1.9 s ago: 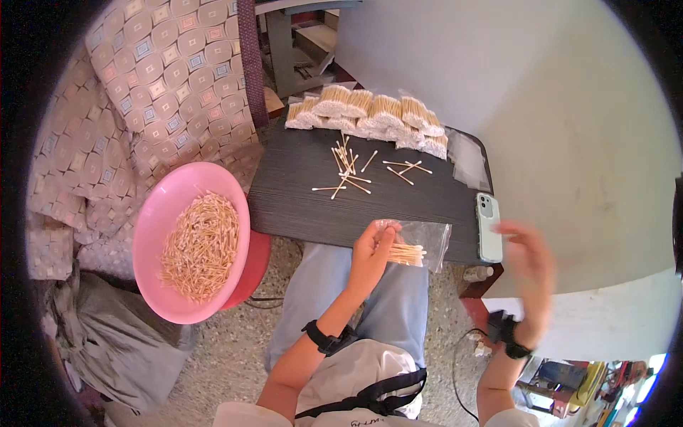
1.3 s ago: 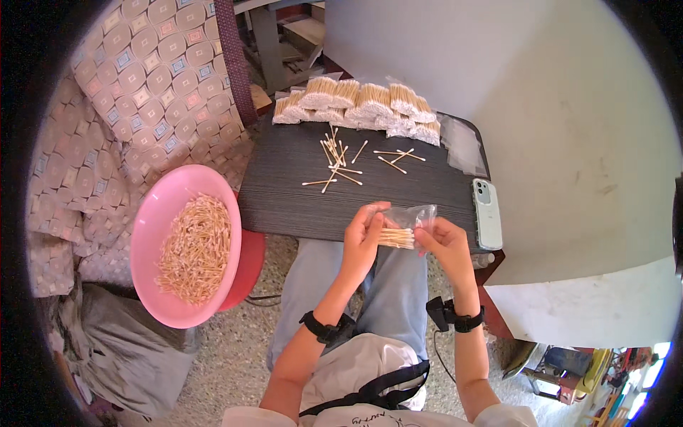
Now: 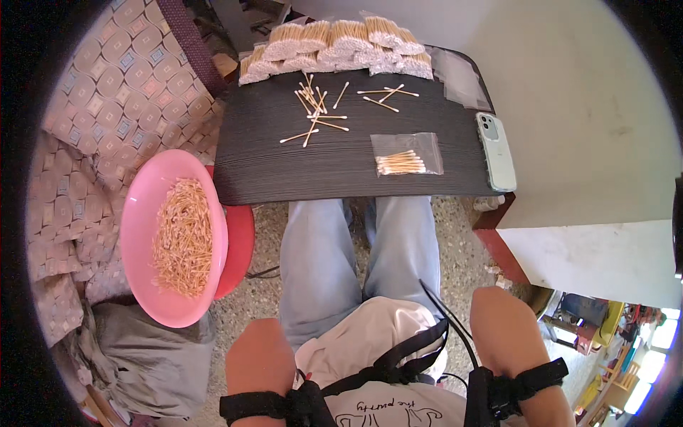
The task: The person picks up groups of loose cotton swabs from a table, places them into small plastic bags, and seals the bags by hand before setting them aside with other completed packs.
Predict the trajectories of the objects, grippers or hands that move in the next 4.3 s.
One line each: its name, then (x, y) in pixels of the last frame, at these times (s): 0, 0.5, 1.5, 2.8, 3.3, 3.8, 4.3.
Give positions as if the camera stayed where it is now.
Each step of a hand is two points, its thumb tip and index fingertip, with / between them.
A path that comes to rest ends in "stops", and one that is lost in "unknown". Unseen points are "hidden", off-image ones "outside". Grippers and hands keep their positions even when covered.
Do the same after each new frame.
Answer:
small bunch of cotton swabs: (386, 96) (386, 96) (386, 96) (369, 91) (367, 74) (319, 138) (338, 141)
left hand: outside outside (367, 237)/(368, 226) (320, 138)/(303, 116) (318, 136)/(305, 123) (312, 122)/(312, 113) (306, 134)/(330, 119)
right hand: outside outside (423, 174)/(423, 132) (384, 102)/(390, 93) (378, 79)/(379, 96) (338, 137)/(334, 158) (343, 142)/(339, 164)

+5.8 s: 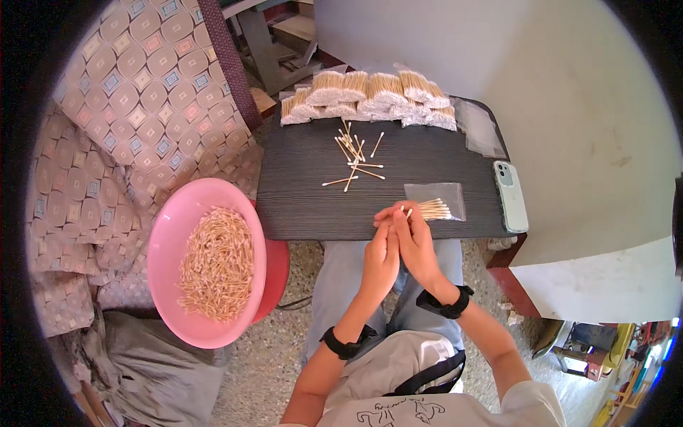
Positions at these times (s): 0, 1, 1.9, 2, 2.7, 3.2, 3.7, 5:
small bunch of cotton swabs: (403, 216) (321, 170) (328, 168) (329, 167) (336, 157) (323, 157) (320, 156) hidden
larger bunch of cotton swabs: (351, 151) (346, 137) (354, 135) (355, 134) (377, 142) (355, 165) (365, 175) (370, 168)
left hand: (391, 228)/(398, 221) (316, 175)/(321, 182) (322, 173)/(326, 182) (323, 173)/(326, 182) (332, 164)/(345, 176) (322, 156)/(338, 163) (324, 156)/(337, 160) (375, 184)/(376, 166)
right hand: (398, 211)/(389, 214) (338, 149)/(361, 126) (358, 142)/(364, 141) (359, 141)/(364, 139) (372, 124)/(357, 135) (357, 170)/(356, 174) (355, 183)/(361, 183) (368, 156)/(365, 152)

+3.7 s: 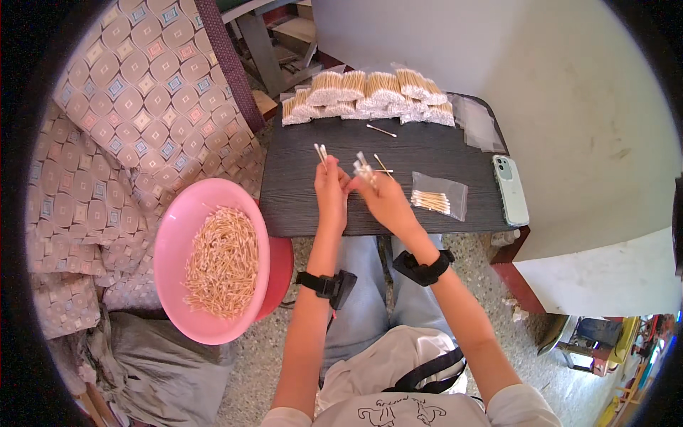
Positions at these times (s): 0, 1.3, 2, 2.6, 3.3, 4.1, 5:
larger bunch of cotton swabs: (365, 172) (371, 165) (369, 171) (354, 171) (360, 168) (331, 176) (401, 203)
left hand: (325, 155)/(338, 159) (376, 181)/(376, 164) (373, 185)/(369, 163) (354, 167)/(365, 181) (364, 168)/(373, 177) (339, 170)/(354, 173) (397, 206)/(394, 194)
right hand: (355, 180)/(362, 180) (368, 153)/(365, 151) (360, 159)/(356, 150) (389, 173)/(390, 161) (391, 130)/(395, 127) (357, 192)/(359, 180) (392, 186)/(384, 170)

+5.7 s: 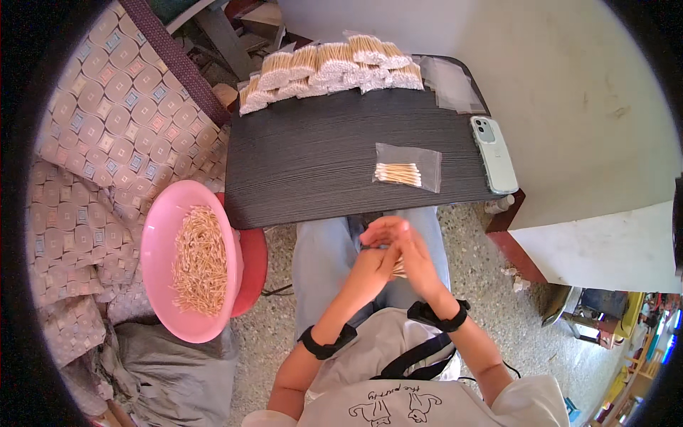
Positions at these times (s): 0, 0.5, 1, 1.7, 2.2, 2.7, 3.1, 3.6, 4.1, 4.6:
small clear plastic bag with cotton swabs: (407, 168) (407, 168) (407, 168) (407, 168) (407, 168) (407, 168) (407, 168) (407, 168) (407, 168) (389, 175)
larger bunch of cotton swabs: (399, 267) (384, 266) (368, 265) (385, 279) (391, 275) (411, 278) (402, 276) (398, 286) (448, 167) (419, 190)
left hand: (391, 239)/(396, 267) (378, 243)/(391, 279) (364, 240)/(363, 277) (357, 241)/(401, 253) (370, 249)/(395, 267) (390, 251)/(399, 262) (398, 249)/(399, 261) (399, 254)/(396, 259) (393, 246)/(392, 244) (415, 225)/(411, 210)
right hand: (398, 223)/(371, 229) (393, 266)/(385, 242) (385, 272)/(369, 256) (383, 290)/(384, 263) (390, 275)/(394, 266) (403, 267)/(405, 266) (403, 279)/(409, 270) (397, 294)/(402, 290) (454, 179)/(460, 183) (431, 202)/(438, 204)

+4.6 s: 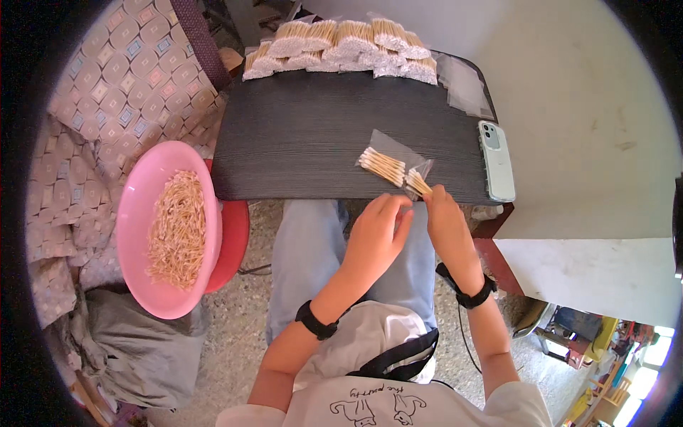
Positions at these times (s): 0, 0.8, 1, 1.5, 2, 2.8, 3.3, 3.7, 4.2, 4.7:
larger bunch of cotton swabs: (418, 184) (428, 229) (444, 209) (435, 198) (429, 195) (422, 182) (422, 179) (412, 173) stops
left hand: (411, 217)/(409, 202) (422, 229)/(430, 218) (432, 213)/(435, 193) (416, 190)/(411, 188) (411, 185)/(409, 177) (412, 194)/(411, 183) (414, 194)/(414, 180) (413, 192)/(413, 181) (413, 197)/(412, 187) (412, 198)/(412, 183)
right hand: (429, 197)/(435, 201) (427, 240)/(431, 231) (446, 225)/(448, 222) (440, 208)/(438, 210) (435, 206)/(431, 214) (423, 186)/(429, 193) (425, 184)/(429, 188) (421, 189)/(425, 183) (419, 185)/(427, 156) (424, 195)/(427, 177)

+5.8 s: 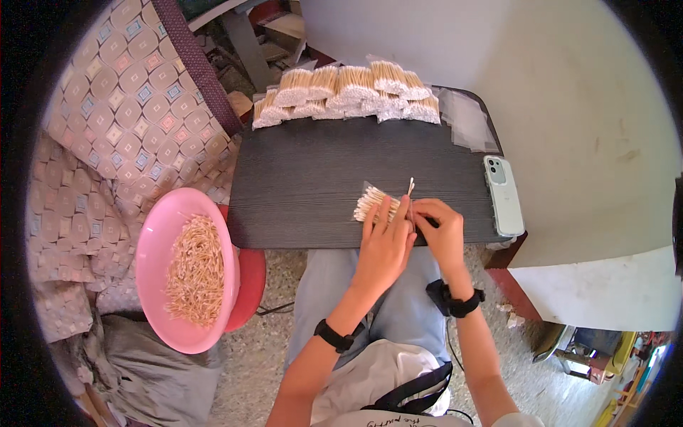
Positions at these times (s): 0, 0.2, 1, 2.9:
single cotton swab: (410, 189) (410, 189) (422, 201) hidden
left hand: (412, 234)/(406, 224) (409, 229)/(399, 203) (383, 210)/(380, 205) (392, 214)/(394, 200)
right hand: (417, 211)/(416, 206) (421, 195)/(421, 191) (437, 214)/(438, 212) (403, 206)/(407, 209)

